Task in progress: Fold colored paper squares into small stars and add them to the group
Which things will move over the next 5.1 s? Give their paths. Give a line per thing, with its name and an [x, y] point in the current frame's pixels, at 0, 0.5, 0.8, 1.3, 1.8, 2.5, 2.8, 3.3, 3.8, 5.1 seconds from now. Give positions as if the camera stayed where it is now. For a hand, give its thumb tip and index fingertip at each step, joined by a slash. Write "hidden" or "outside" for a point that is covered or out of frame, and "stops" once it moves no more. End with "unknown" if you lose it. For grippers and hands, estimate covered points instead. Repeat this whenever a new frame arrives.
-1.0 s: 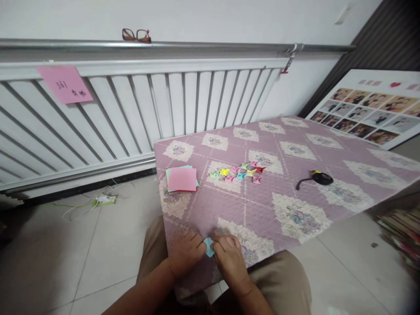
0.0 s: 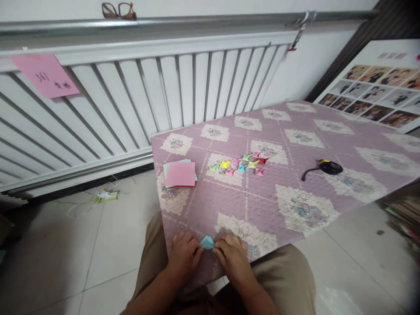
left hand: [200, 247]/[198, 252] [200, 243]/[197, 247] [200, 241]/[197, 245] [201, 241]/[196, 243] [205, 251]/[208, 249] [205, 251]/[209, 248] [206, 252]/[209, 249] [198, 256]/[202, 248] [194, 257]/[201, 247] [200, 241]/[200, 241]
right hand: [215, 248]/[215, 250] [214, 242]/[217, 248] [213, 243]/[217, 248] [213, 242]/[217, 248] [214, 242]/[217, 247] [218, 260]/[213, 249] [221, 261]/[212, 249] [208, 262]/[204, 247] [209, 261]/[204, 248] [214, 245]/[209, 246]

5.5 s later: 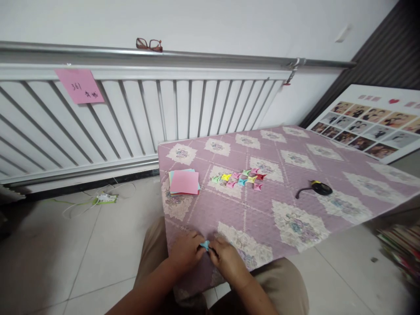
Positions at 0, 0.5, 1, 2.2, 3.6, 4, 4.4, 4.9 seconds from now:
light blue folded paper star: [205, 245] [211, 238] [213, 243] [217, 242] [216, 240] [210, 251] [206, 254] [207, 251]
left hand: [203, 248]/[205, 245] [209, 241]/[212, 240] [209, 238]/[212, 246] [213, 245]/[211, 244] [214, 246]/[217, 251] [208, 258]/[209, 263] [199, 252]/[201, 250] [201, 249]/[201, 248]
right hand: [213, 249]/[209, 251] [217, 239]/[215, 243] [220, 237]/[217, 241] [220, 245]/[216, 249] [220, 229]/[221, 241] [213, 243]/[212, 246] [210, 245]/[208, 249] [212, 250]/[206, 246]

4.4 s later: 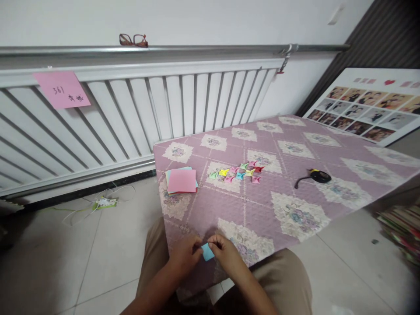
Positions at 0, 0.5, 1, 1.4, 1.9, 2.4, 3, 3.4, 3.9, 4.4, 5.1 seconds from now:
left hand: [200, 250]/[202, 248] [202, 247]/[202, 246] [201, 245]/[203, 245] [201, 245]/[203, 245] [203, 245]/[204, 248] [201, 249]/[202, 254] [201, 255]/[202, 258] [201, 260]/[207, 257] [202, 269]/[207, 254] [203, 267]/[207, 253] [199, 270]/[206, 256]
right hand: [211, 243]/[208, 246] [213, 247]/[207, 243] [212, 248]/[207, 246] [212, 247]/[208, 248] [215, 249]/[211, 251] [212, 250]/[211, 257] [211, 256]/[208, 257] [216, 265]/[207, 255] [209, 274]/[206, 254] [212, 266]/[208, 254] [212, 250]/[215, 249]

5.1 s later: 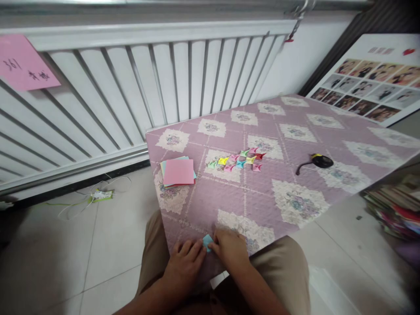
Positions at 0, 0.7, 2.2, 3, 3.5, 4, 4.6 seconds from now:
left hand: [199, 264]/[206, 250] [203, 245]/[205, 240] [208, 249]/[208, 249] [205, 244]/[204, 249] [206, 240]/[203, 245] [206, 240]/[201, 240] [206, 241]/[202, 240]
right hand: [212, 244]/[215, 242] [214, 245]/[214, 244] [215, 249]/[210, 246] [215, 245]/[214, 246] [215, 241]/[217, 245] [215, 239]/[218, 243] [220, 255]/[214, 244]

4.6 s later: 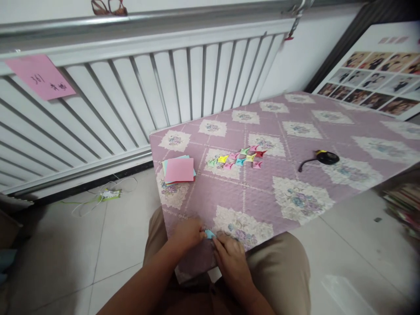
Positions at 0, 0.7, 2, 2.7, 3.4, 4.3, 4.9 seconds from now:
left hand: [205, 233]/[201, 233] [206, 238]/[206, 239] [197, 244]/[201, 240] [199, 230]/[203, 234] [200, 231]/[205, 232] [200, 238]/[206, 236] [201, 237]/[206, 237]
right hand: [218, 247]/[213, 237] [210, 253]/[209, 236] [218, 238]/[214, 236] [219, 233]/[219, 239] [224, 232]/[224, 236] [216, 236]/[211, 236] [214, 234]/[209, 233]

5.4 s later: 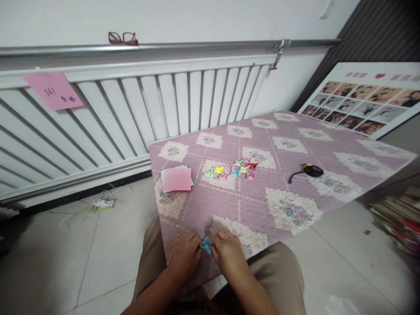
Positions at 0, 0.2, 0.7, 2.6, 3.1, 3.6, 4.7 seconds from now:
light blue folded paper star: [206, 245] [206, 245] [266, 201] [264, 171] stops
left hand: [198, 247]/[202, 249] [196, 249]/[204, 245] [212, 211]/[215, 204] [210, 213]/[213, 205] [211, 210]/[216, 203] [178, 192]/[183, 183] [177, 189]/[181, 190]
right hand: [214, 243]/[211, 245] [214, 241]/[211, 246] [273, 200]/[270, 204] [237, 212]/[232, 210] unknown

